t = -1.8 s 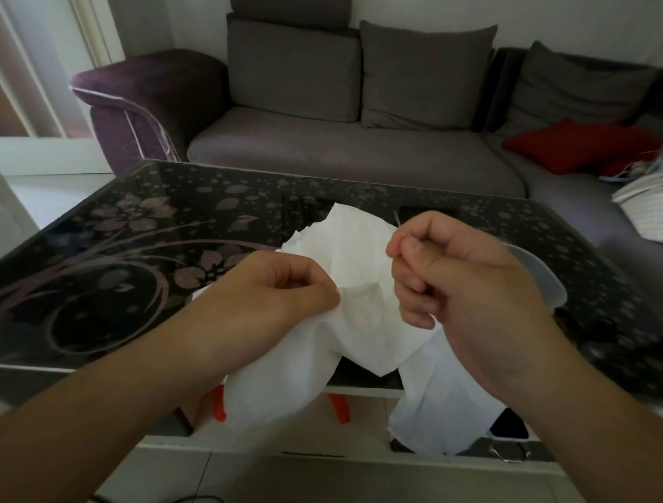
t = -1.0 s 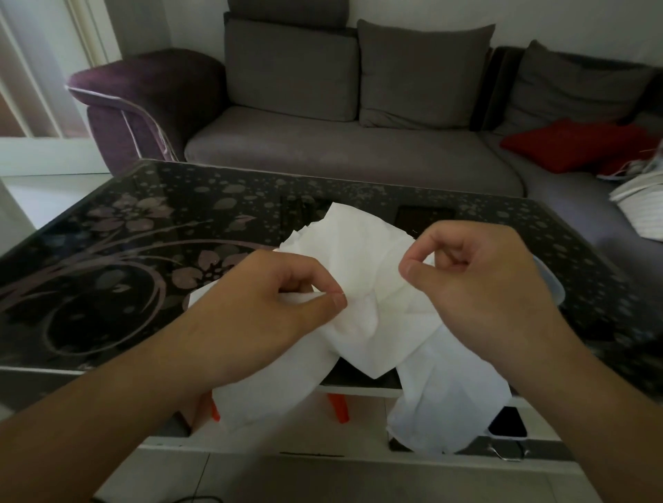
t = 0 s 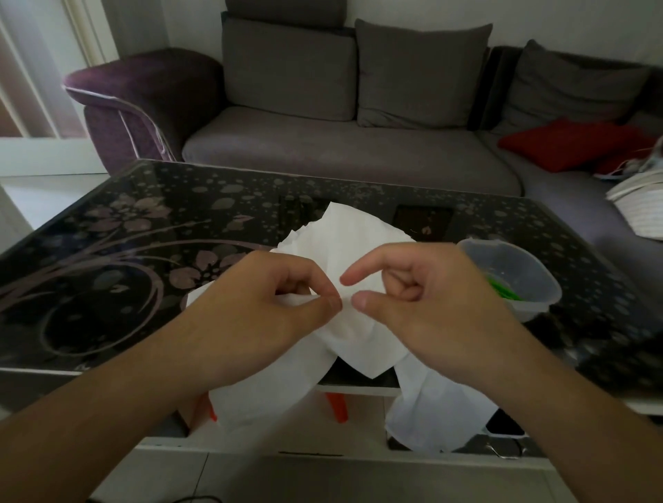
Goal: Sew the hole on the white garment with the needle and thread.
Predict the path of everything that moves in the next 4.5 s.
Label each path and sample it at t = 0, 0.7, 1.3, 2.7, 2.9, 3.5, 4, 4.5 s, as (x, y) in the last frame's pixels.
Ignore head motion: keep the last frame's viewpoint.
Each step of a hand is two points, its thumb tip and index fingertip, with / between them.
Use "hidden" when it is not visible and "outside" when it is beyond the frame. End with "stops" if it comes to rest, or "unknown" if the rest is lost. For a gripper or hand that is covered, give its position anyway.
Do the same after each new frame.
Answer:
sewing needle with white thread: (399, 278) (435, 258) (443, 242) (356, 272) (352, 289) stops
left hand: (342, 295)/(348, 307) (340, 297)/(344, 308) (332, 290)/(351, 283) (334, 286)/(347, 296) (336, 286)/(353, 293) (344, 289)/(356, 297) (343, 286)/(357, 299) (339, 290)/(349, 302)
right hand: (349, 293)/(344, 287) (399, 268)/(400, 274) (415, 259)/(410, 245) (368, 278)/(358, 290) (358, 288)/(357, 302) (353, 288)/(364, 297) (358, 286)/(365, 298) (361, 285)/(366, 297)

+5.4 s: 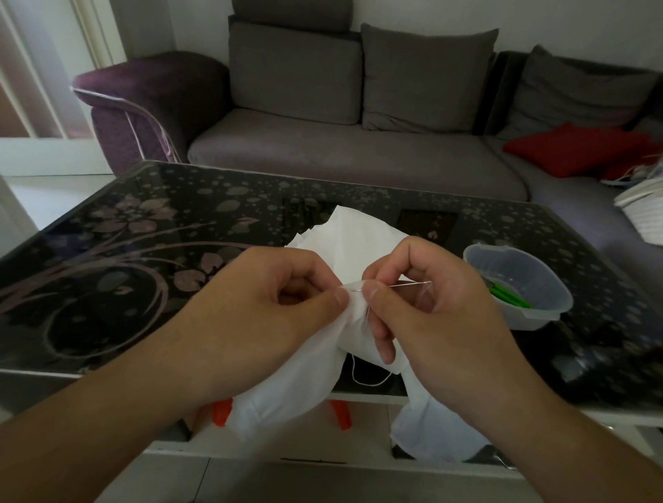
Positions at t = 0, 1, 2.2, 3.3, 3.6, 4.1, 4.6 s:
sewing needle with white thread: (360, 289) (370, 288) (365, 292) (367, 294) (376, 294) (376, 299) (374, 294)
left hand: (349, 294)/(355, 308) (350, 295)/(356, 310) (349, 295)/(356, 311) (357, 297)/(363, 313) (357, 296)/(363, 312) (361, 299)/(370, 315) (355, 297)/(365, 310)
right hand: (370, 287)/(375, 297) (362, 286)/(374, 291) (364, 298)/(374, 301) (363, 299)/(374, 312) (374, 285)/(377, 309) (369, 287)/(373, 313) (390, 287)/(381, 304)

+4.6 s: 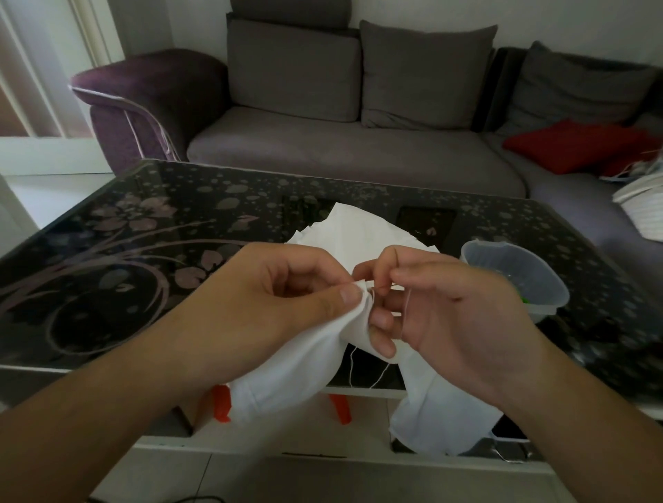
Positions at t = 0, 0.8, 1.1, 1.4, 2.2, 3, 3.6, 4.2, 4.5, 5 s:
white garment: (352, 326) (356, 323) (355, 326) (358, 324) (357, 335) (364, 318) (366, 320) (365, 326) stops
sewing needle with white thread: (373, 288) (363, 294) (357, 294) (361, 294) (341, 296) (421, 211) (433, 273) (502, 210) stops
left hand: (355, 291)/(364, 304) (352, 294)/(359, 308) (346, 293)/(355, 307) (349, 293)/(353, 311) (354, 305)/(359, 320) (349, 300)/(354, 319) (340, 293)/(344, 304) (353, 301)/(358, 315) (351, 311)/(355, 325) (344, 327)/(351, 342)
right hand: (389, 282)/(380, 298) (379, 290)/(372, 302) (368, 308)/(362, 309) (371, 300)/(366, 305) (344, 298)/(334, 293) (411, 238)/(405, 246) (392, 281)/(401, 296) (453, 213)/(461, 232) (468, 208)/(471, 226) (471, 214)/(472, 217)

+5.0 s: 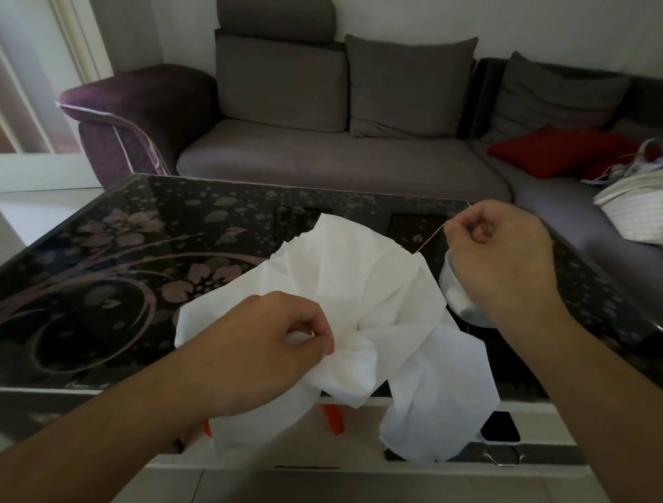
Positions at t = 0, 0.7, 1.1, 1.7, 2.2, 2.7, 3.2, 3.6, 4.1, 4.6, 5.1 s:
white garment: (349, 335) (346, 334) (343, 343) (345, 322) (342, 325) (338, 330) (337, 330) stops
sewing needle with white thread: (477, 215) (379, 280) (384, 303) (380, 270) (338, 292) (340, 299) (343, 299) (350, 301) stops
left hand: (328, 335)/(335, 350) (330, 309)/(346, 289) (330, 319)/(341, 298) (326, 294)/(335, 308) (323, 297)/(339, 307) (333, 299)/(345, 309) (331, 303)/(341, 310) stops
right hand: (449, 220)/(450, 224) (342, 291)/(332, 275) (337, 314)/(346, 318) (362, 278)/(347, 270) (352, 293)/(351, 305) (338, 294)/(347, 302) (358, 295)/(357, 308) (355, 295)/(357, 312) (357, 292)/(357, 310) (358, 291)/(358, 310) (352, 298)/(356, 313)

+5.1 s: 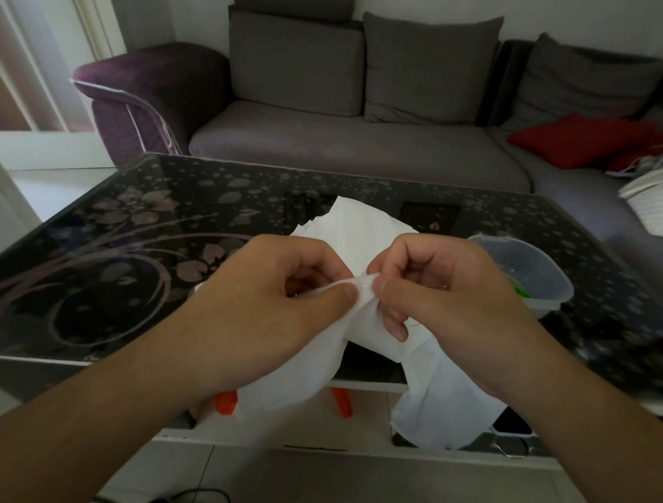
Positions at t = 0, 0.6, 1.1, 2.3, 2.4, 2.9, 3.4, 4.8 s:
white garment: (358, 318) (360, 318) (357, 319) (355, 336) (355, 335) (361, 320) stops
sewing needle with white thread: (373, 287) (372, 284) (373, 285) (370, 314) (364, 314) (366, 291) (361, 294) (381, 278)
left hand: (359, 290)/(368, 296) (360, 282)/(366, 294) (357, 281)/(367, 298) (365, 311)/(370, 319) (363, 310)/(369, 317) (355, 291)/(366, 300) (358, 298)/(368, 307) (360, 301)/(364, 316)
right hand: (376, 282)/(381, 297) (378, 286)/(387, 292) (375, 290)/(385, 293) (371, 317)/(379, 317) (364, 319)/(378, 319) (381, 297)/(369, 294) (381, 294)/(371, 285) (398, 262)/(380, 256)

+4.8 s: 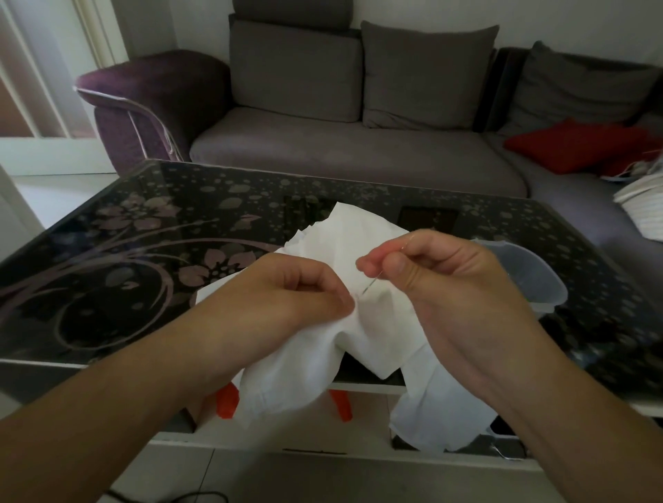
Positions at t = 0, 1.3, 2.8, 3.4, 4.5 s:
sewing needle with white thread: (373, 281) (454, 253) (404, 289) (443, 239) (392, 287)
left hand: (354, 304)/(358, 318) (355, 307)/(361, 315) (353, 306)/(364, 314) (345, 300)/(363, 303) (343, 300)/(363, 261)
right hand: (388, 266)/(372, 261) (407, 257)/(411, 257) (369, 295)/(375, 308) (413, 250)/(411, 235) (356, 285)/(355, 298)

